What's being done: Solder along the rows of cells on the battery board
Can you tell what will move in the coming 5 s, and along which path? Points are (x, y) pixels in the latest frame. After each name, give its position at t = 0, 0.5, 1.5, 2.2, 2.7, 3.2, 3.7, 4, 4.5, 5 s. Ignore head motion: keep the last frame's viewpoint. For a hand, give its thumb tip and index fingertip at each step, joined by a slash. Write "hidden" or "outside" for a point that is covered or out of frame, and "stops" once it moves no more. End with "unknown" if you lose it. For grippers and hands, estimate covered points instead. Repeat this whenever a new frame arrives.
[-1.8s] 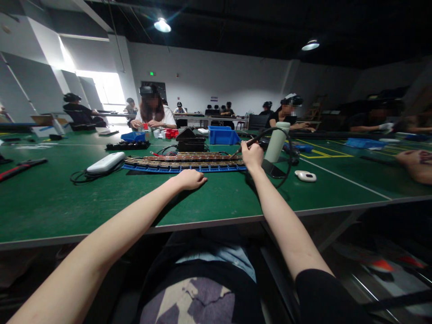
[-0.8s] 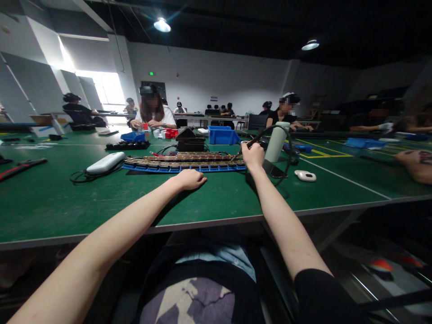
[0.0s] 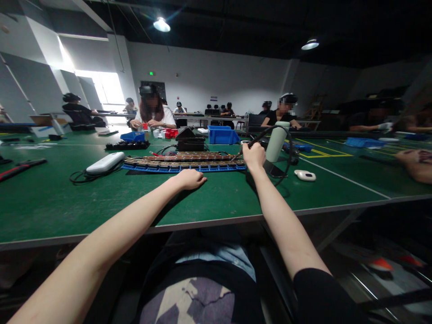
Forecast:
right hand: (245, 144)/(247, 148) (246, 144)/(247, 148) (246, 144)/(247, 148) (246, 144)/(248, 148) (251, 141)/(252, 146) stops

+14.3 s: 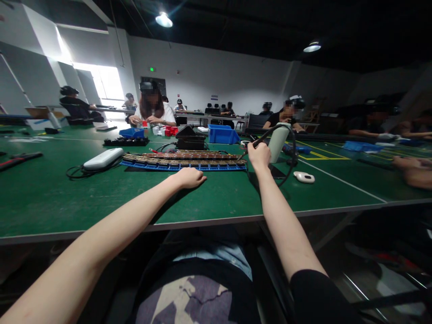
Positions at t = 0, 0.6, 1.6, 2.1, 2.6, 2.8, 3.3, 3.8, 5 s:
black corded soldering iron: (255, 145) (243, 141) (194, 148) (195, 151) (193, 149) stops
right hand: (249, 143)/(250, 147) (240, 132)/(239, 141) (194, 139)/(191, 143) (194, 141)/(191, 144) (186, 143)/(186, 145) stops

